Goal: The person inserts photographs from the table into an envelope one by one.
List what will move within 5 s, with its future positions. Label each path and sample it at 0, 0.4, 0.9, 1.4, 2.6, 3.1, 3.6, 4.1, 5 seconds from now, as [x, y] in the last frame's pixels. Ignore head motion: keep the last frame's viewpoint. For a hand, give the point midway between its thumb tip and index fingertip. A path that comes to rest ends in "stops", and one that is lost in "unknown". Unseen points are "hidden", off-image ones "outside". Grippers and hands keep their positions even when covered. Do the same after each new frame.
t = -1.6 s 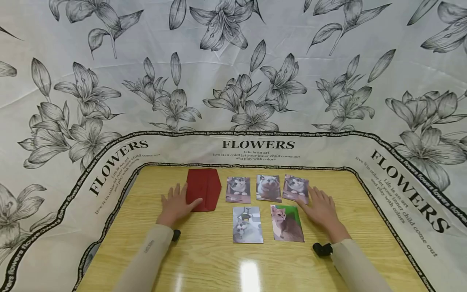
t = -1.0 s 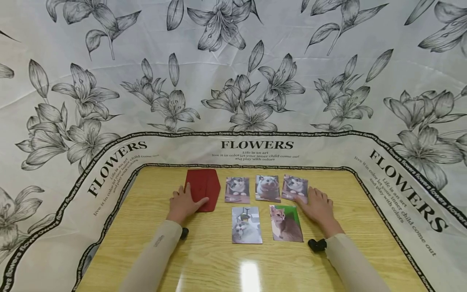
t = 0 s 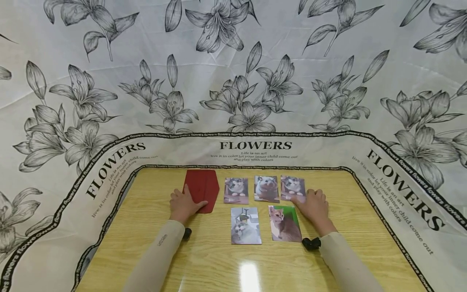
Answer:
gray and white cat photo: [293, 189] [293, 189] [294, 189] [294, 189] [291, 179] [274, 179] [255, 181] [242, 181] [226, 182]
right hand: [307, 195] [308, 198] [308, 197] [309, 195] [308, 184] [292, 183] [273, 184] [260, 184] [244, 185]

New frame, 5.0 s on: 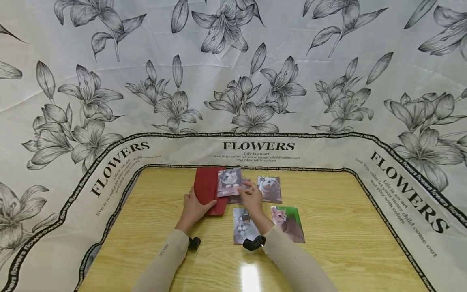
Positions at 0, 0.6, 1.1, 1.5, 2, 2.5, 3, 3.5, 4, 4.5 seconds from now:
gray and white cat photo: [229, 182] [225, 182] [222, 182] [221, 181] [219, 181] stops
right hand: [247, 185] [240, 184] [234, 186] [232, 185] [229, 187] [227, 187] [225, 187] [224, 188] [230, 187] [254, 184]

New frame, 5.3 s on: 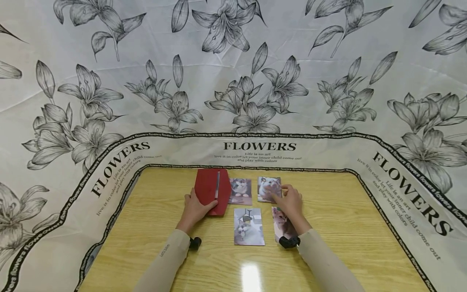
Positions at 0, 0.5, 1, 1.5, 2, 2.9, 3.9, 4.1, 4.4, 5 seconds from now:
white cat close-up photo: [269, 189] [269, 189] [269, 190] [269, 190] [270, 189] [265, 184] [236, 182] [231, 183] [229, 184] [226, 184]
right hand: [283, 189] [282, 193] [282, 195] [282, 196] [282, 194] [282, 187] [254, 184] [250, 185] [248, 186] [242, 187]

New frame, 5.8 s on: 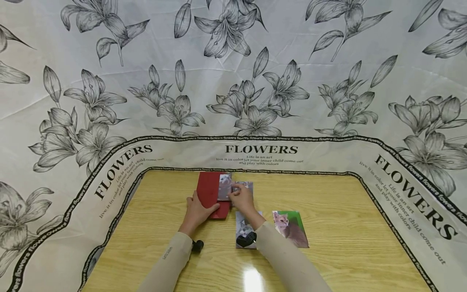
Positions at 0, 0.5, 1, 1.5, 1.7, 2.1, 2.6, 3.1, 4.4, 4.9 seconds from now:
gray and white cat photo: [246, 187] [246, 187] [246, 187] [246, 187] [246, 187] [246, 187] [246, 187] [246, 187] [246, 197] [247, 193]
right hand: [237, 189] [232, 190] [230, 190] [228, 189] [227, 189] [230, 189] [246, 187] [256, 192] [254, 200] [254, 199]

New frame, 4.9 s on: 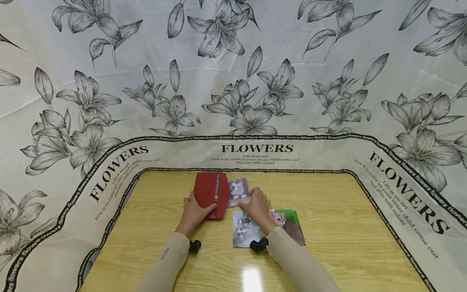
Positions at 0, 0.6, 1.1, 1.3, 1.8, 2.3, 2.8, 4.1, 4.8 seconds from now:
gray and white cat photo: [238, 191] [238, 191] [240, 189] [243, 185] [238, 180] [228, 183] [225, 185] [223, 187] [223, 188]
right hand: [251, 198] [255, 194] [259, 191] [261, 187] [258, 184] [247, 186] [245, 188] [242, 190] [241, 192]

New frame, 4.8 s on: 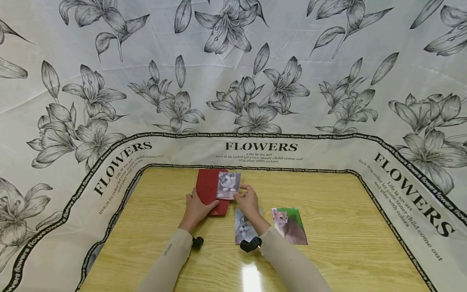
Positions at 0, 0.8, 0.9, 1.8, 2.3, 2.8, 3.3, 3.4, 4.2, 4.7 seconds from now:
right hand: [244, 190] [238, 187] [237, 187] [233, 189] [231, 188] [230, 188] [228, 188] [228, 189] [228, 189] [232, 188]

